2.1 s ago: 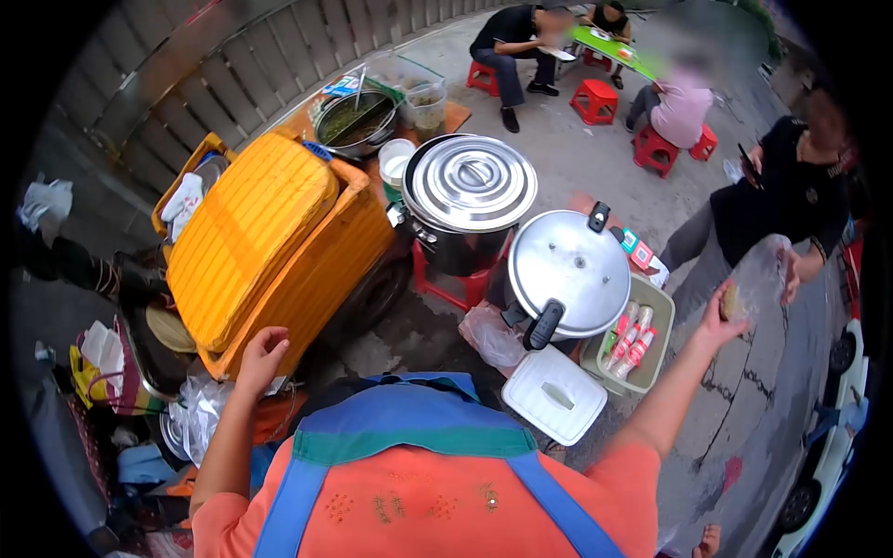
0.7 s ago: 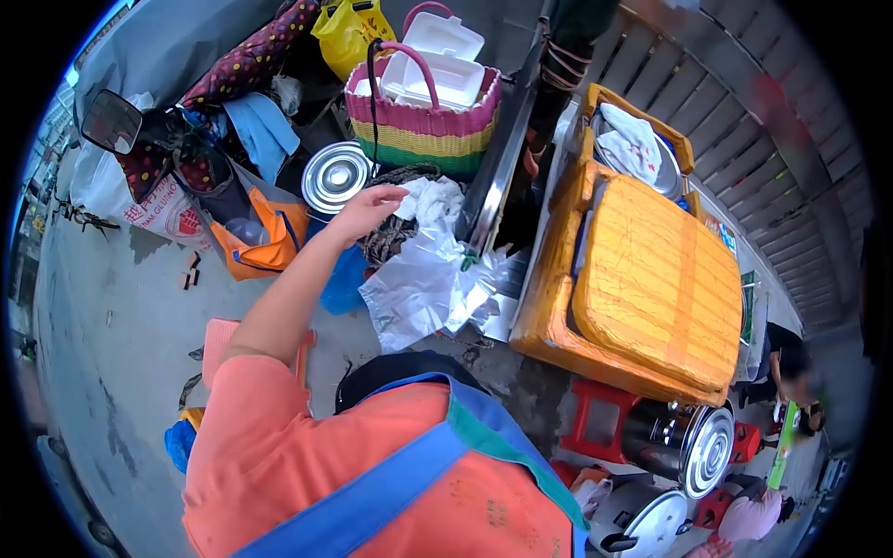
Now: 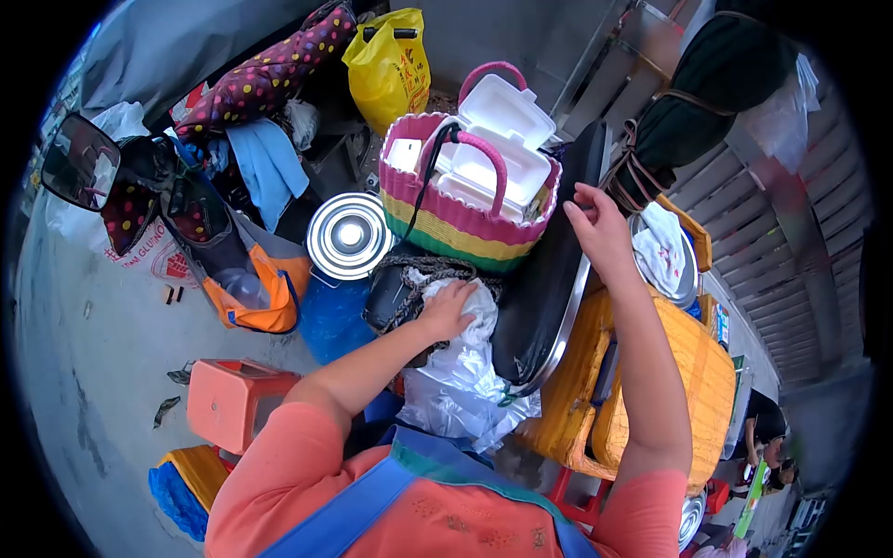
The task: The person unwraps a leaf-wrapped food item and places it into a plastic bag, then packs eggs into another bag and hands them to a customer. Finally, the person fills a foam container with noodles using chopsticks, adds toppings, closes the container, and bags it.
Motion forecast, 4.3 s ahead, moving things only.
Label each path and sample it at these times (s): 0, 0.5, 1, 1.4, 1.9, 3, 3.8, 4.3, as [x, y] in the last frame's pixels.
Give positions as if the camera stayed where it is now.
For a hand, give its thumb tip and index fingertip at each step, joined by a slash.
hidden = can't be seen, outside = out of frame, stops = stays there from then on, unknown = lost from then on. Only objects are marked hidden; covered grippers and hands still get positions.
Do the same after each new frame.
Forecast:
stack of white foam containers: [498, 144] [499, 137] [554, 126] [541, 119] [549, 120] stops
crumpled white cloth: hidden hidden hidden hidden [530, 143] [530, 143] [513, 163] [495, 189]
left hand: [471, 316]/[472, 287] [301, 193]/[307, 183] [453, 149]/[461, 154] [455, 156]/[454, 156] [494, 155]/[501, 156] [490, 154]/[492, 155] [495, 194]/[505, 197] [486, 200]/[493, 210]
right hand: [567, 207]/[581, 186] [534, 107]/[551, 103] [591, 110]/[597, 106] [592, 110]/[599, 109] [600, 108]/[607, 107] stops

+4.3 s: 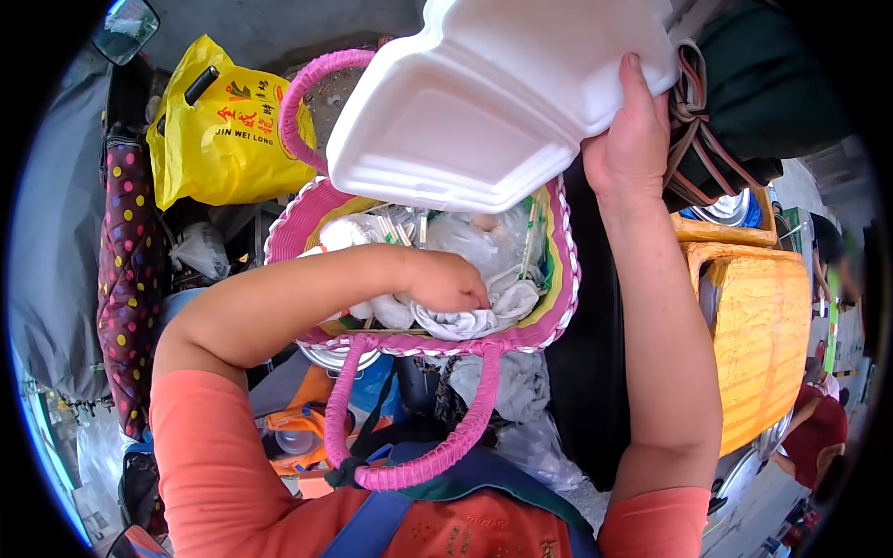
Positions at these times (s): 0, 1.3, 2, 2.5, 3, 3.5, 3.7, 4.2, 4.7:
translucent plastic bag of eggs: [481, 244] [512, 246] [495, 274] [495, 267] [502, 279] [503, 269] [502, 267] [508, 252] [506, 253]
left hand: [468, 313]/[485, 309] [475, 243]/[493, 236] [495, 300]/[506, 272] [472, 271]/[483, 214] [491, 266]/[512, 260] [488, 246]/[506, 229] [500, 249]/[517, 234] [512, 231]/[525, 215] [506, 246]/[517, 227]

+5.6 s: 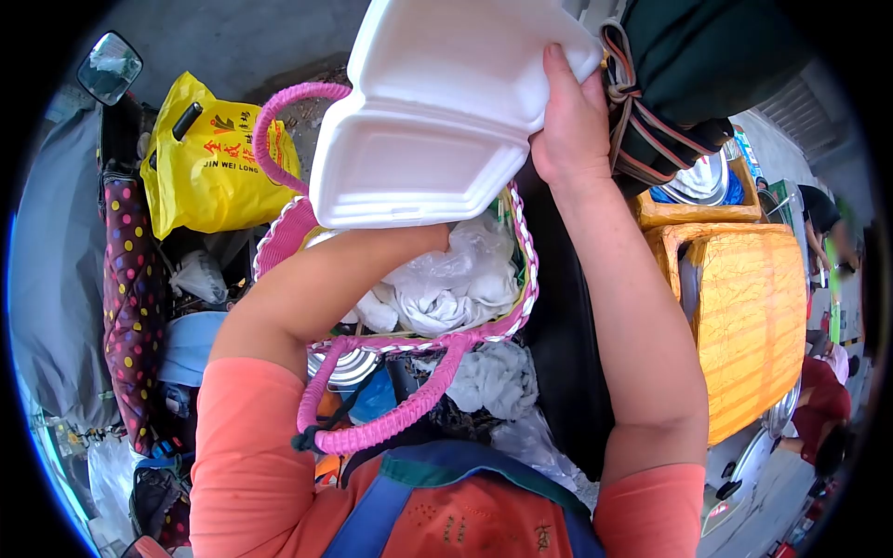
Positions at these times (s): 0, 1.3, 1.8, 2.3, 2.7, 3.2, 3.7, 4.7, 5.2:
stack of white foam containers: [446, 112] [377, 230] [435, 195] stops
pale cream egg: hidden [198, 342] outside outside outside outside outside outside outside
light brown egg: hidden [222, 381] outside outside outside outside outside outside outside
small clear plastic bag: hidden hidden hidden hidden hidden hidden [557, 442] [599, 513] [625, 502]
left hand: [477, 246]/[482, 226] [192, 327]/[234, 292] outside/[259, 557] outside outside outside unknown
right hand: [552, 44]/[546, 27] [427, 216]/[408, 190] [664, 527]/[709, 527] outside/[639, 554] outside outside [535, 505]/[541, 492] outside outside

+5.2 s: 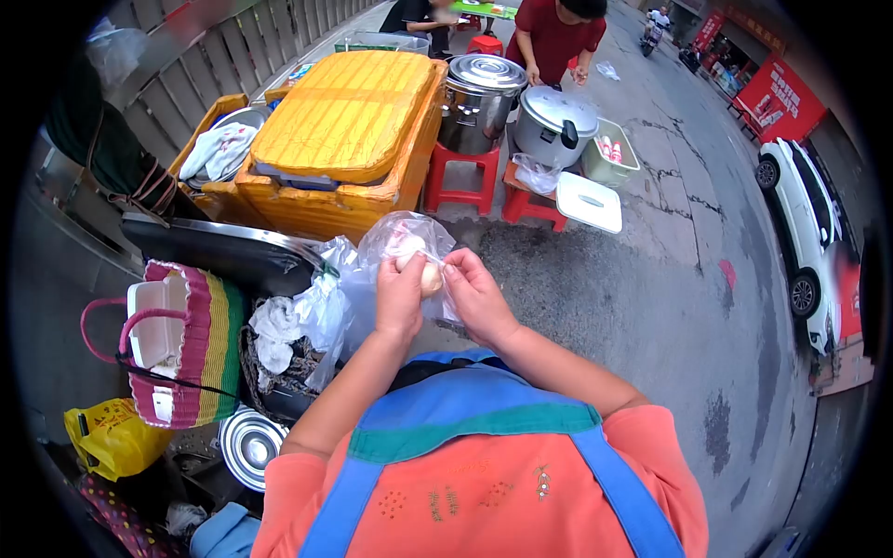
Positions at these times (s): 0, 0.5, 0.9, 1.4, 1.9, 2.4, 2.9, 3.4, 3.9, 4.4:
pale cream egg: [409, 252] [539, 245] [588, 173] [591, 99] [589, 58] [583, 65] hidden hidden hidden hidden
light brown egg: [428, 278] [546, 236] [595, 169] [593, 116] [591, 86] [589, 67] hidden hidden hidden hidden
small clear plastic bag: [407, 258] [509, 263] [556, 207] [598, 117] [602, 92] [588, 82] [575, 104] stops
left hand: [426, 252]/[420, 243] [531, 226]/[523, 217] [603, 185]/[591, 148] [592, 77]/[610, 70] [593, 56]/[602, 53] [532, 69]/[534, 66] [540, 88]/[536, 85] [544, 86]/[542, 84] [556, 89]/[555, 87] [538, 97]/[534, 96]
right hand: [451, 265]/[447, 263] [557, 224]/[555, 225] [605, 173]/[604, 174] [617, 85]/[613, 86] [598, 68]/[598, 67] [589, 61]/[587, 63] [579, 82]/[577, 87] [614, 84]/[609, 85] [612, 140]/[613, 146] [606, 116]/[604, 119]

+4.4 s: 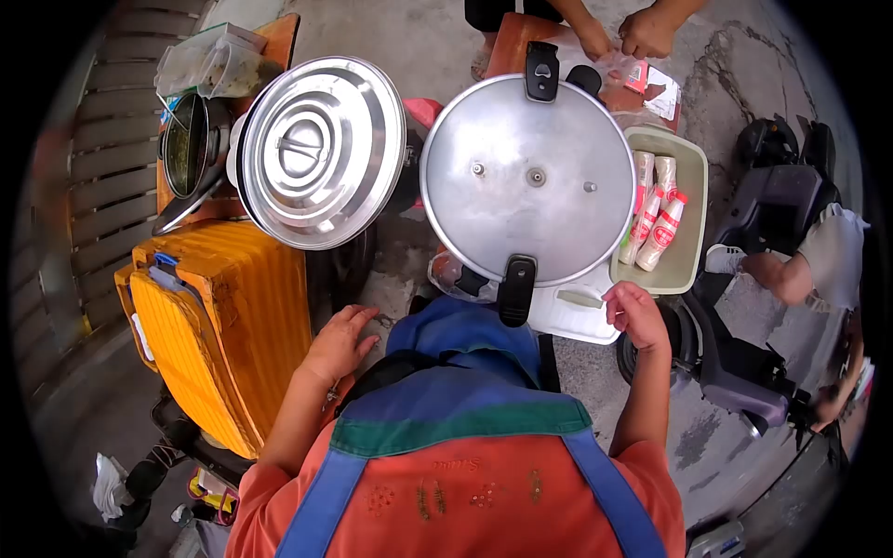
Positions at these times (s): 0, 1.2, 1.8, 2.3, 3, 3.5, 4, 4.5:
stack of white foam containers: [218, 488] [218, 488] [218, 488] [214, 495] [205, 491] [194, 485] [212, 500] hidden
left hand: [374, 339]/[376, 310] [300, 514]/[290, 504] [300, 547]/[295, 544] [247, 531]/[244, 529] [236, 485]/[232, 479] [236, 483]/[230, 476] [228, 515]/[223, 510] [289, 542]/[297, 541]
right hand: [616, 292]/[606, 303] [421, 408]/[424, 394] [290, 538]/[283, 538] [213, 508]/[207, 506] [199, 494]/[192, 490] [191, 486]/[184, 481] [212, 505]/[201, 495] [283, 550]/[279, 543]

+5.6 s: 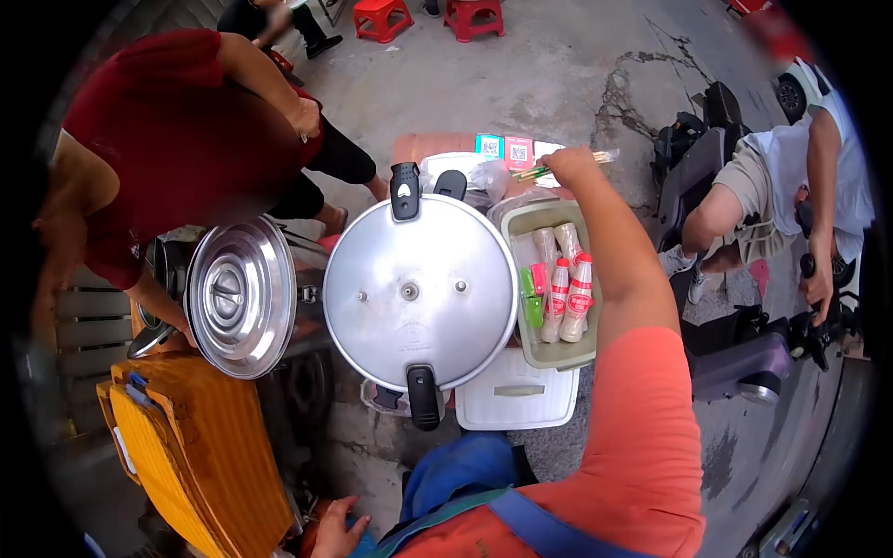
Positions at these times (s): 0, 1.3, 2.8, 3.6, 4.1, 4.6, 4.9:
bunch of wrapped chopsticks: [561, 166] [505, 232] hidden hidden hidden hidden hidden
yellow foam box lid: [160, 467] [160, 467] [160, 467] [160, 467] [160, 467] [160, 467] [183, 486]
left hand: [366, 520]/[355, 499] [352, 530]/[343, 512] outside outside unknown
right hand: [555, 169]/[549, 167] [578, 367]/[580, 341] outside outside outside outside [130, 464]/[122, 440]

